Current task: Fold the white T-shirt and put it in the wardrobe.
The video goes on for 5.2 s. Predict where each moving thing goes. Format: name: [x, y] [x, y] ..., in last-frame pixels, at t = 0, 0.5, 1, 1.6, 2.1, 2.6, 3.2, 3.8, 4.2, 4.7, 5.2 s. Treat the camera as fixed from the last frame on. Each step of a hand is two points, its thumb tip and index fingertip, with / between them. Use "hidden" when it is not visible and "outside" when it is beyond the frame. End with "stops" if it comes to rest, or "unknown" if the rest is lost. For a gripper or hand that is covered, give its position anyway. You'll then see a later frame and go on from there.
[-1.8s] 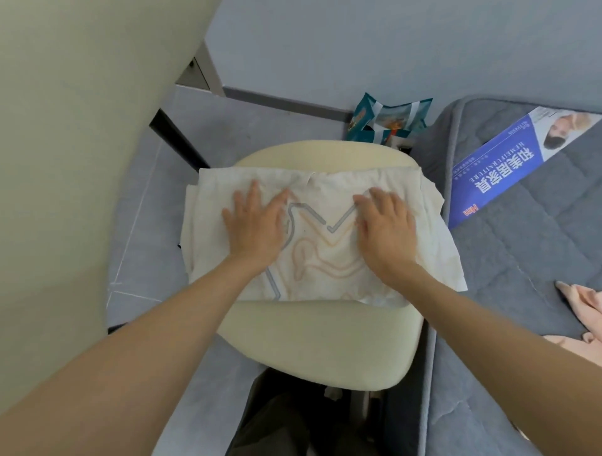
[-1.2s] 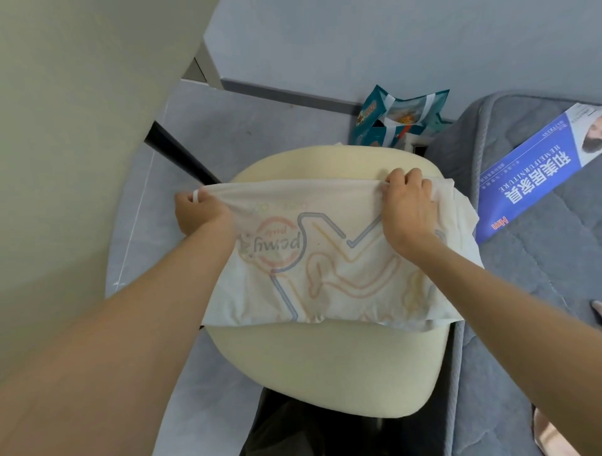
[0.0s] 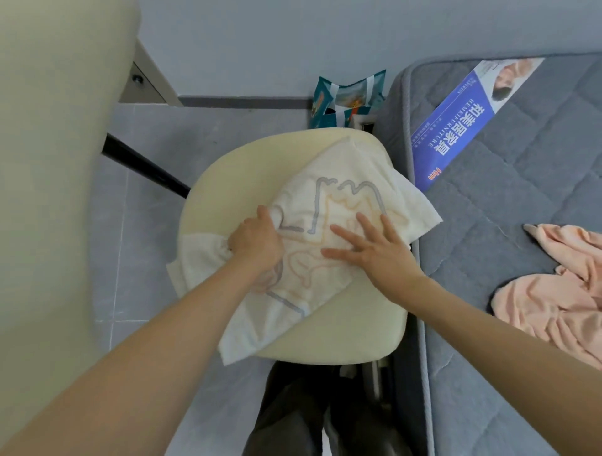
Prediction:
white printed T-shirt: [309, 246] [333, 265] [331, 267] [334, 321] [337, 136] [337, 336] [320, 278] [322, 281] [322, 290] outside hidden
left hand: [274, 230]/[259, 213] [306, 249]/[283, 260] [290, 223]/[281, 218] [253, 280]/[236, 284] [213, 230]/[236, 144] [273, 344]/[258, 350] [307, 284]/[299, 252] [293, 279]/[253, 282] [277, 288]/[269, 294] outside unknown
right hand: [358, 250]/[320, 240] [362, 250]/[398, 241] [369, 223]/[388, 221] [394, 282]/[394, 259] [466, 178]/[463, 126] [393, 341]/[407, 324] [331, 285]/[330, 250] [344, 274]/[383, 252] [352, 278]/[381, 243] outside/[563, 378] unknown

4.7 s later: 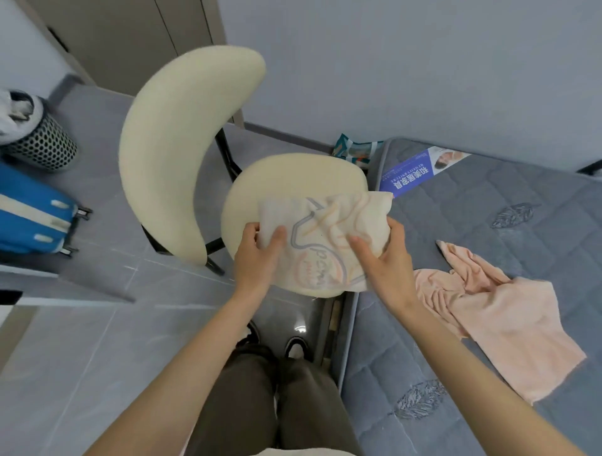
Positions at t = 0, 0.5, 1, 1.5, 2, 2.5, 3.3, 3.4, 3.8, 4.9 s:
white printed T-shirt: [323, 242] [260, 286] hidden hidden hidden hidden hidden hidden hidden hidden
left hand: [282, 225]/[273, 228] [170, 246]/[162, 248] unknown
right hand: [353, 237]/[377, 218] [330, 252]/[379, 202] unknown

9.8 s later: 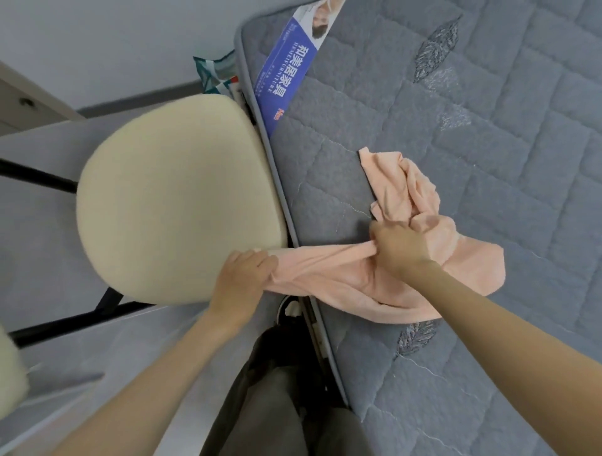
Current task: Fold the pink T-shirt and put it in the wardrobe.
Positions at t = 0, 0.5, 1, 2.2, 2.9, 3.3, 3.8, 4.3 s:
pink T-shirt: [400, 263] [348, 224] [334, 232] outside hidden hidden hidden [263, 188]
left hand: [263, 277]/[269, 277] [222, 261]/[238, 250] [277, 292]/[278, 254] unknown
right hand: [384, 241]/[376, 231] [375, 271]/[359, 250] [343, 224]/[328, 204] unknown

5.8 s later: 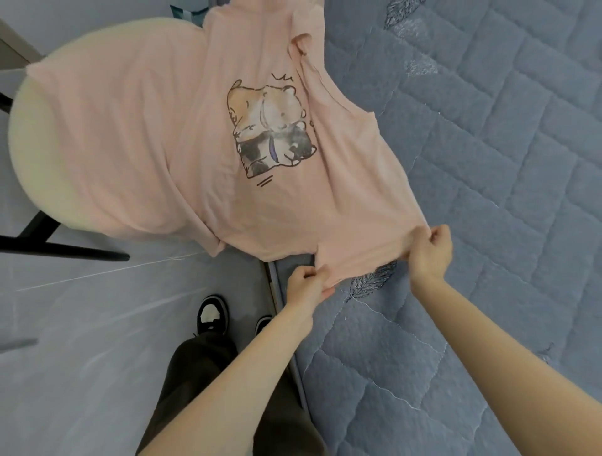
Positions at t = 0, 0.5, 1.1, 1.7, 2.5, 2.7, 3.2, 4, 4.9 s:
pink T-shirt: [230, 141] [235, 134] [216, 118] [211, 107] [261, 119] [269, 111] [261, 92] [226, 75] [224, 102]
left hand: [326, 266]/[324, 271] [333, 270]/[333, 276] [270, 190]/[273, 192] [266, 149]/[266, 148] [345, 37]/[344, 42] [372, 34]/[377, 32] [314, 9]/[323, 1] outside [232, 52]/[241, 47]
right hand: [422, 232]/[424, 240] [425, 249]/[422, 259] [358, 149]/[364, 136] [365, 138]/[367, 125] [410, 134]/[406, 136] [417, 138]/[413, 135] [377, 67]/[378, 61] outside [325, 42]/[321, 38]

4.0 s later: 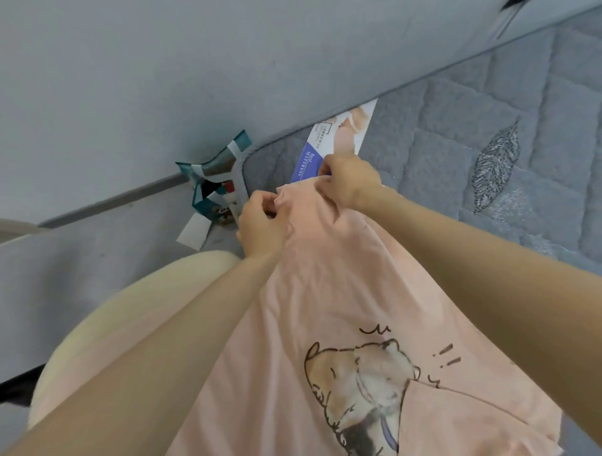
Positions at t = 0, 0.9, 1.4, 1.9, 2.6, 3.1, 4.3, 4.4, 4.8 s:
pink T-shirt: [296, 353] [304, 400] [308, 395] [307, 381] [362, 385] [361, 407] [287, 445] [282, 429] [367, 411]
left hand: [285, 201]/[280, 205] [299, 322]/[309, 310] [288, 242]/[291, 256] [337, 261]/[344, 244] [433, 262]/[495, 239] [426, 258]/[432, 252] [354, 330]/[355, 312] [323, 348]/[332, 304] [377, 265]/[414, 252]
right hand: [327, 181]/[326, 174] [422, 288]/[412, 280] [406, 205]/[411, 215] [395, 239]/[391, 223] [496, 422]/[544, 356] [514, 418]/[526, 398] outside outside [557, 453]/[554, 429]

